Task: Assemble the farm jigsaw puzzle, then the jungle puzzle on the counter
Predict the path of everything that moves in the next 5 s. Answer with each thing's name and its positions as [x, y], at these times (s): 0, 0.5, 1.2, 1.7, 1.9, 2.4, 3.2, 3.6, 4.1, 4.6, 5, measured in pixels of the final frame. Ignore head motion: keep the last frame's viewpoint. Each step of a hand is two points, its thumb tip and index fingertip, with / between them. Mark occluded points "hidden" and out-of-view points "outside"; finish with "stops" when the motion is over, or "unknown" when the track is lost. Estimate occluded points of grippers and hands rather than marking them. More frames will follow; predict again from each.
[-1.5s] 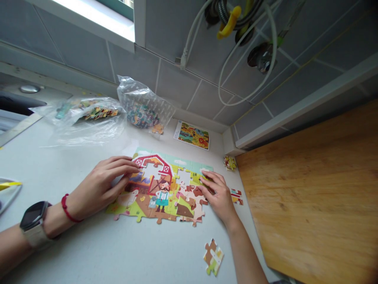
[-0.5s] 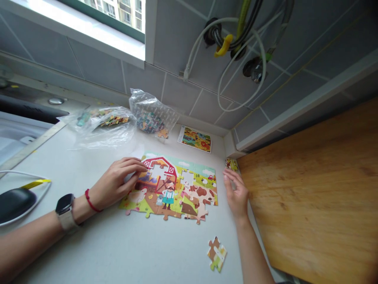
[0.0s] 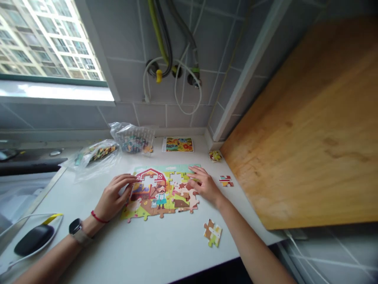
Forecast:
yellow-green meadow puzzle piece: [215, 155] [215, 155] [214, 157] [214, 159] [211, 158] [170, 177] [173, 176] stops
left hand: [133, 186]/[139, 183] [197, 164]/[203, 162] [210, 160]/[221, 150] [218, 163]/[215, 155] [211, 165]/[213, 156] [172, 184]/[176, 174] [174, 182]/[175, 181] stops
right hand: [189, 181]/[185, 176] [203, 171]/[200, 178] [201, 170]/[200, 178] [202, 170]/[202, 179] [201, 171]/[201, 180] [194, 176]/[191, 181] [181, 180]/[178, 179] [182, 189]/[178, 183] [182, 189]/[176, 183] [183, 187]/[177, 183] [184, 183]/[179, 182]

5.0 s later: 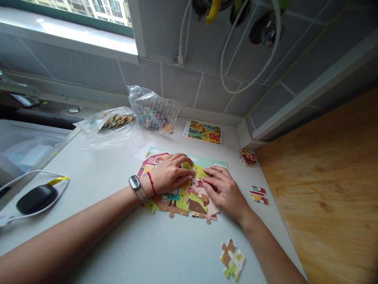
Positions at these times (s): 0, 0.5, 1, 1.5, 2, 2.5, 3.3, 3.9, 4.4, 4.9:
brown corner puzzle piece with pink pig: [248, 157] [248, 157] [248, 157] [248, 157] [248, 157] [248, 157] [248, 161] [138, 223] [138, 220] [140, 224]
left hand: [192, 177]/[196, 175] [192, 176]/[196, 175] [191, 175]/[195, 169] [191, 176]/[192, 172] [190, 173]/[193, 171] [190, 172]/[192, 172] [146, 164]/[153, 165] [126, 186]/[138, 183] [133, 194]/[141, 188] [134, 196]/[143, 188]
right hand: [205, 182]/[199, 179] [207, 180]/[200, 177] [202, 187]/[195, 180] [201, 188]/[196, 180] [230, 207]/[220, 200] outside [238, 163]/[241, 156] [133, 242]/[124, 232] [131, 240]/[125, 221] [126, 246]/[130, 224]

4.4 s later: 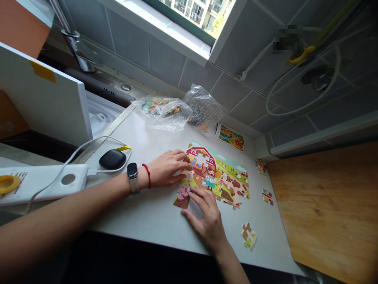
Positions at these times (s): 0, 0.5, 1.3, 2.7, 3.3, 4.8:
left hand: [187, 175]/[192, 172] [185, 177]/[192, 172] [178, 171]/[191, 175] [184, 184]/[194, 173] [181, 190]/[196, 158] [181, 191]/[193, 158]
right hand: [187, 208]/[187, 194] [182, 212]/[186, 197] [170, 199]/[183, 189] [185, 192]/[183, 191] [185, 193]/[183, 190] [258, 168]/[263, 168]

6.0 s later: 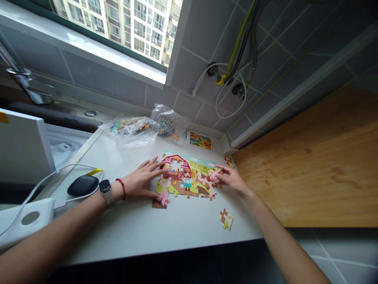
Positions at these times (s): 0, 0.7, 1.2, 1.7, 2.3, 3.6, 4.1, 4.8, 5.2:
edge puzzle piece with pink pig and mud: [217, 178] [175, 202] stops
brown edge puzzle piece with green stripe: [229, 162] [229, 162] [229, 162] [229, 162] [225, 165] [234, 170] [208, 189] [188, 203] [188, 202]
left hand: [160, 197]/[169, 172] [162, 195]/[170, 178] [161, 197]/[169, 188] [163, 212]/[171, 199] [164, 182]/[168, 177] stops
right hand: [213, 173]/[214, 167] [176, 197]/[178, 196] [174, 196]/[179, 194] [174, 195]/[182, 198] [219, 165]/[220, 164] [231, 173]/[234, 169] [205, 197]/[202, 185] [190, 209]/[183, 199] [190, 209]/[184, 201]

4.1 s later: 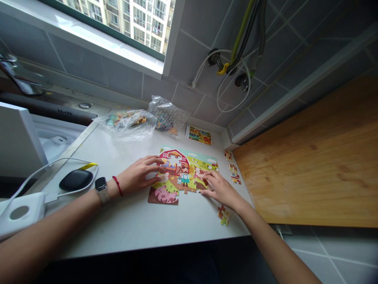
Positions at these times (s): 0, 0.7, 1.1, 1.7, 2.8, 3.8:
brown edge puzzle piece with green stripe: [206, 185] [185, 199] [185, 198] [184, 198] [178, 199] [178, 199]
left hand: [161, 177]/[165, 174] [162, 178]/[165, 174] [161, 177]/[165, 173] [161, 178]/[166, 172] [210, 163]/[212, 160] [224, 155]/[224, 153]
right hand: [203, 193]/[200, 181] [187, 205]/[180, 195] [187, 205]/[181, 197] [186, 204]/[181, 198] [259, 157]/[240, 150] [246, 154]/[237, 151]

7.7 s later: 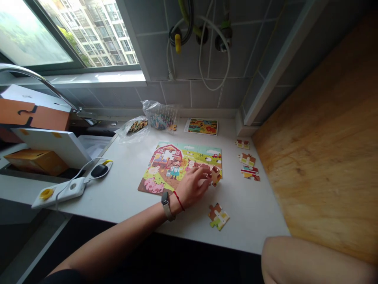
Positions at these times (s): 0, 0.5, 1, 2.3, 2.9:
cow-patterned edge puzzle piece: [216, 176] [215, 181] [216, 185] [212, 183] [212, 182]
left hand: [209, 179]/[212, 175] [210, 186]/[209, 186] [208, 190]/[212, 188] [157, 169]/[164, 168] [155, 170]/[161, 170]

